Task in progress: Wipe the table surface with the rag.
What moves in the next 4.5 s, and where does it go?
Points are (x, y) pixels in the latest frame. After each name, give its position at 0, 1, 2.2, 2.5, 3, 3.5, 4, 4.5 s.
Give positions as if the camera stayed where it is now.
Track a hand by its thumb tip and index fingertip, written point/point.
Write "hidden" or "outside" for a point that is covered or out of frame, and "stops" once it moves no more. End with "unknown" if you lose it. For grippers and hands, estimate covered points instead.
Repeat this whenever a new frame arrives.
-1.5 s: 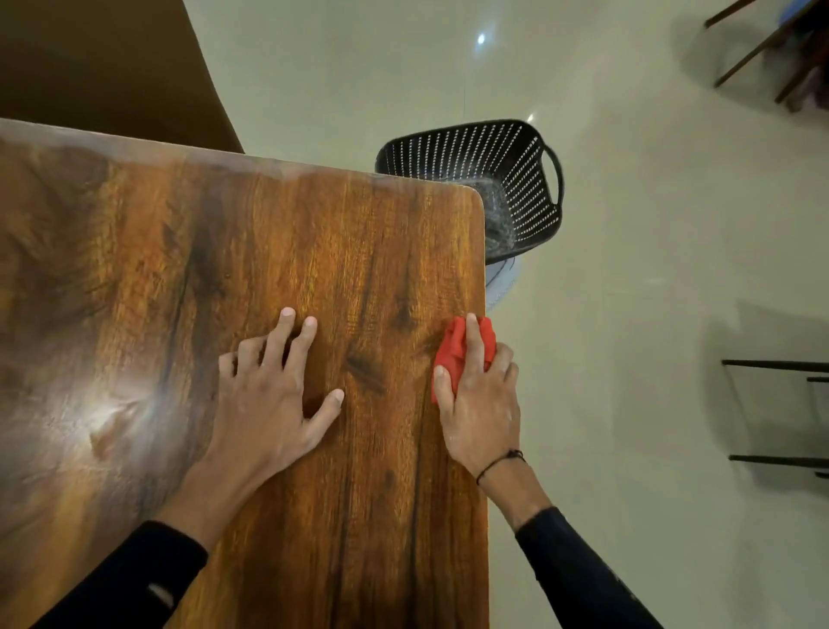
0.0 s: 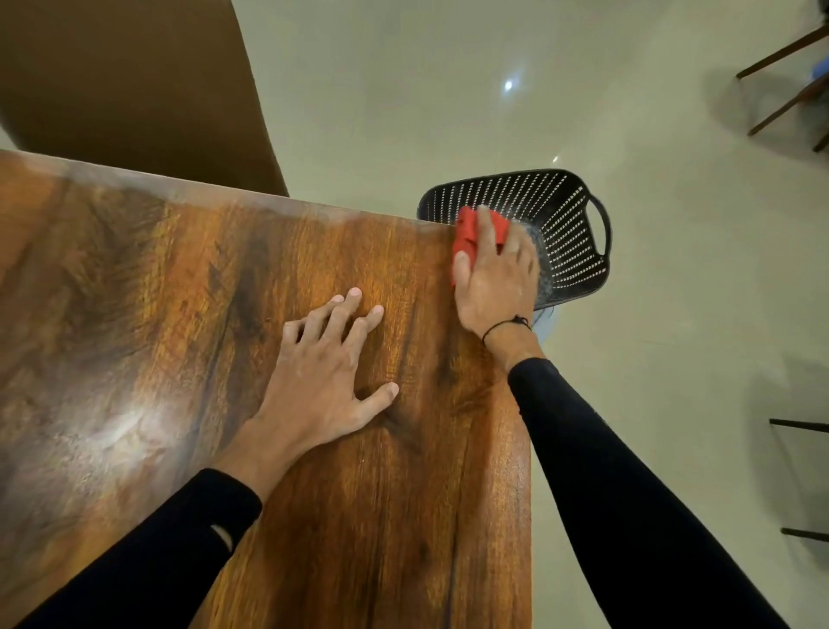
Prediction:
red rag: (478, 241) (246, 203) outside outside (104, 180) (23, 289) (57, 374) (44, 368)
left hand: (395, 383)/(371, 312) (212, 318)/(177, 258) (27, 302)/outside (23, 307)/outside (7, 318)/outside outside outside outside
right hand: (462, 249)/(489, 208) (226, 223)/(229, 168) outside outside (65, 203)/(90, 145) (37, 326)/outside (67, 418)/(21, 359) (23, 420)/(8, 354)

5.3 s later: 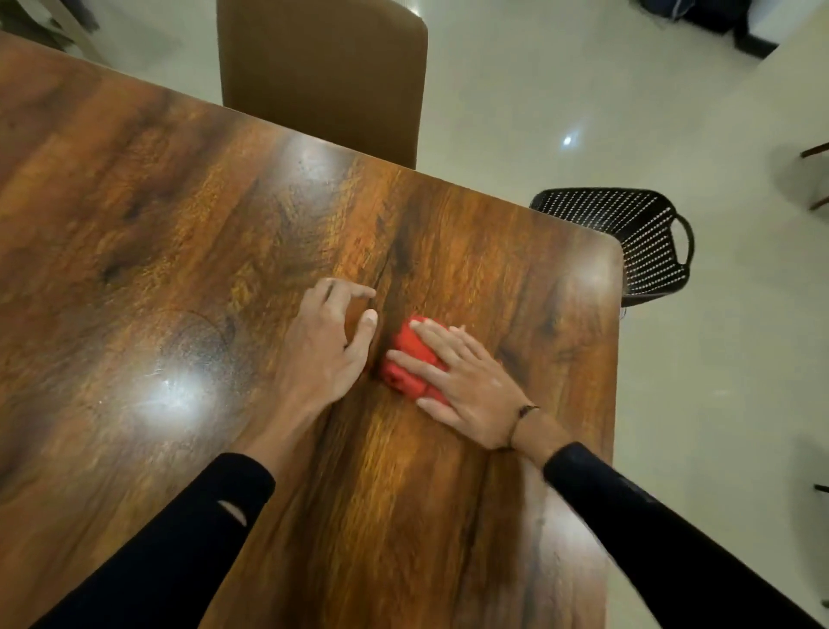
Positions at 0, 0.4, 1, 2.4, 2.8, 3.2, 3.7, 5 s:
red rag: (417, 358) (461, 287) (532, 296) (508, 285) (369, 289) (365, 202) (291, 229) (120, 131)
left hand: (366, 312)/(368, 295) (406, 336)/(409, 322) (433, 372)/(426, 338) (466, 391)/(426, 352) (353, 346)/(342, 334) (205, 331)/(178, 304) (123, 282)/(101, 260) (3, 233)/outside
right hand: (416, 393)/(399, 345) (446, 311)/(449, 265) (514, 315)/(524, 273) (508, 306)/(499, 269) (366, 315)/(349, 272) (350, 215)/(357, 179) (284, 251)/(274, 211) (115, 147)/(98, 113)

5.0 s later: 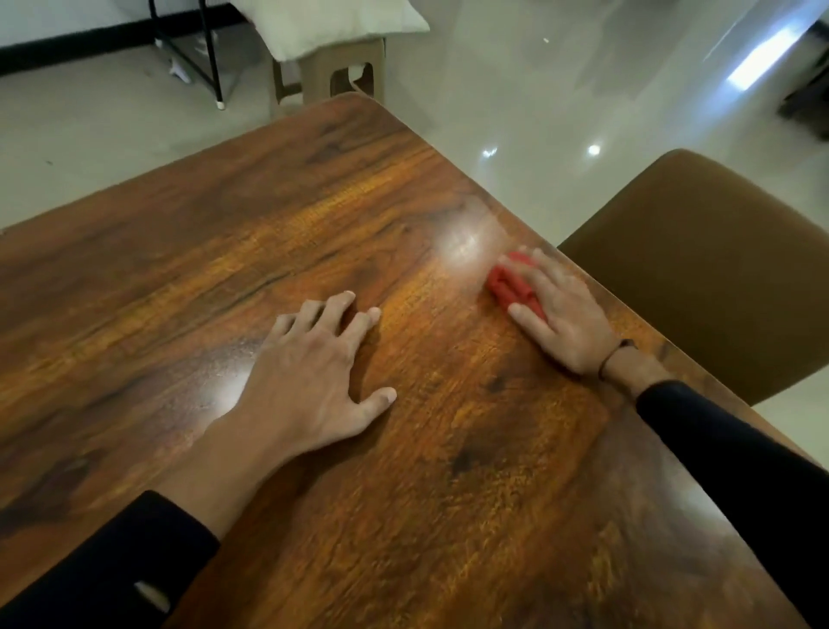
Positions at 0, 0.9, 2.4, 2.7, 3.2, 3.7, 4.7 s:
red rag: (518, 287) (328, 154) (215, 171) (205, 143) outside outside outside
left hand: (400, 384)/(372, 303) (364, 349)/(349, 277) (293, 288)/(252, 213) (125, 344)/(42, 264) outside outside outside
right hand: (508, 303)/(501, 258) (317, 170)/(319, 131) (213, 192)/(202, 155) (183, 158)/(203, 128) outside outside outside

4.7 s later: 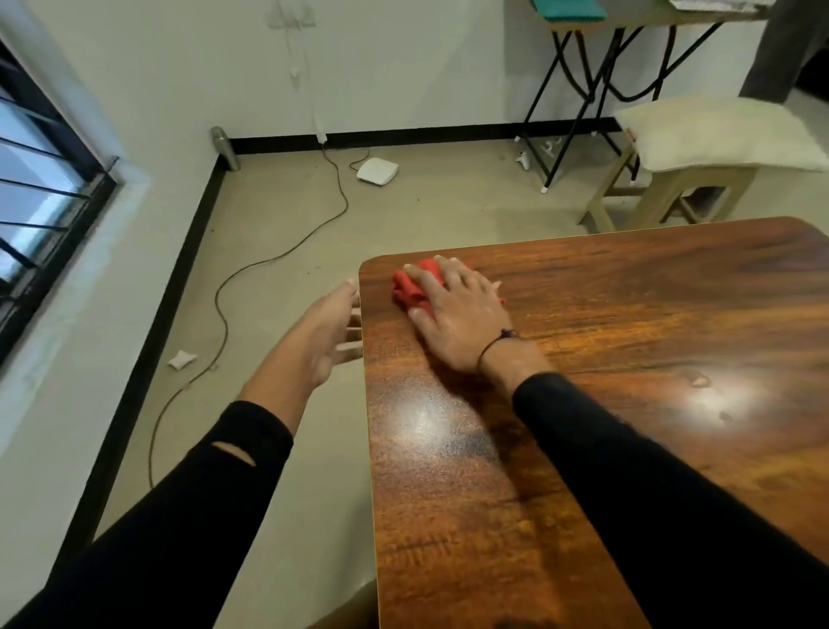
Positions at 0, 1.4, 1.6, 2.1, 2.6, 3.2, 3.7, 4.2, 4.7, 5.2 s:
red rag: (420, 287) (556, 368) (677, 336) (560, 298) (668, 268) (777, 270) outside (788, 340) outside outside
left hand: (359, 283)/(385, 310) (522, 266)/(506, 245) (545, 308)/(534, 283) (533, 274)/(527, 266) (587, 287)/(582, 272) (666, 295)/(655, 277) (685, 300)/(674, 284) (730, 318)/(713, 292) (772, 362)/(739, 326) (698, 336)/(707, 321)
right hand: (407, 307)/(405, 264) (554, 395)/(534, 340) (669, 352)/(657, 304) (555, 315)/(549, 273) (654, 278)/(662, 239) (763, 278)/(777, 248) outside/(826, 332) (784, 358)/(774, 309) outside outside

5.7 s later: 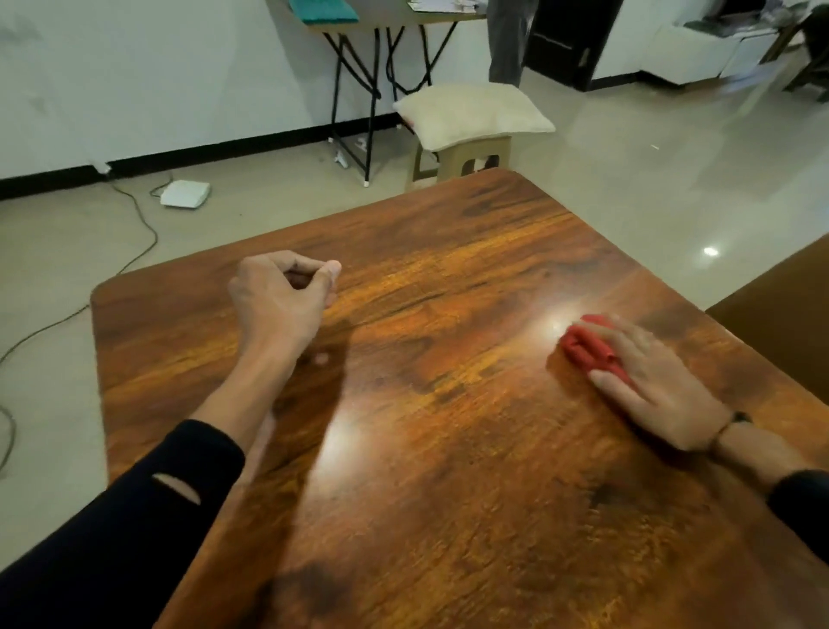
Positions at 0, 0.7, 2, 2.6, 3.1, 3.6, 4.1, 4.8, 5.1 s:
red rag: (595, 349) (466, 315) (290, 376) (206, 457) (154, 569) (174, 518) (337, 445) (476, 434) (436, 494)
left hand: (335, 259)/(335, 266) (294, 280)/(302, 274) (53, 388)/(64, 421) (100, 381)/(138, 391) (104, 404)/(127, 409) (111, 438)/(142, 423) (108, 487)/(135, 476) (242, 502)/(210, 478) (344, 499)/(318, 462)
right hand: (590, 372)/(572, 325) (462, 332)/(453, 289) (282, 400)/(271, 343) (207, 495)/(173, 440) (155, 623)/(105, 554) (172, 557)/(150, 479) (331, 477)/(322, 410) (474, 459)/(470, 395) (437, 532)/(418, 454)

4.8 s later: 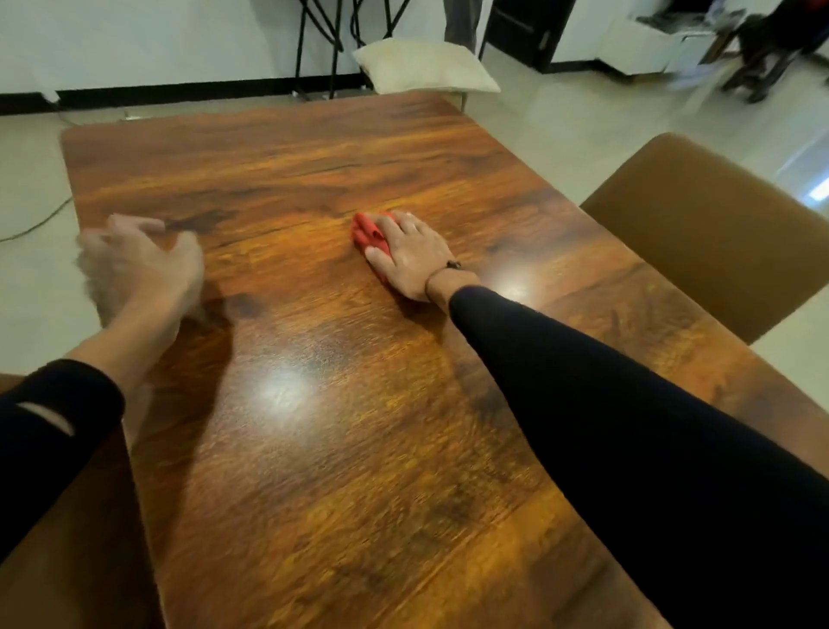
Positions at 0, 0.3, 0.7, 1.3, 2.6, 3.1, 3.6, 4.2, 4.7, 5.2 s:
red rag: (372, 237) (335, 261) (405, 221) (466, 255) (564, 208) (648, 284) (570, 271) (458, 240) (410, 232) (389, 255)
left hand: (188, 235)/(165, 230) (265, 247)/(248, 232) (279, 265)/(259, 242) (354, 296)/(327, 275) (512, 301)/(430, 256) (505, 302)/(429, 257) (508, 300)/(425, 254) (500, 303)/(426, 252) (347, 290)/(329, 273) (214, 345)/(215, 342)
right hand: (366, 247)/(370, 213) (333, 281)/(324, 238) (399, 230)/(405, 198) (468, 271)/(451, 234) (560, 218)/(559, 195) (648, 291)/(634, 259) (569, 287)/(556, 248) (458, 257)/(451, 218) (405, 249)/(402, 212) (384, 271)/(381, 231)

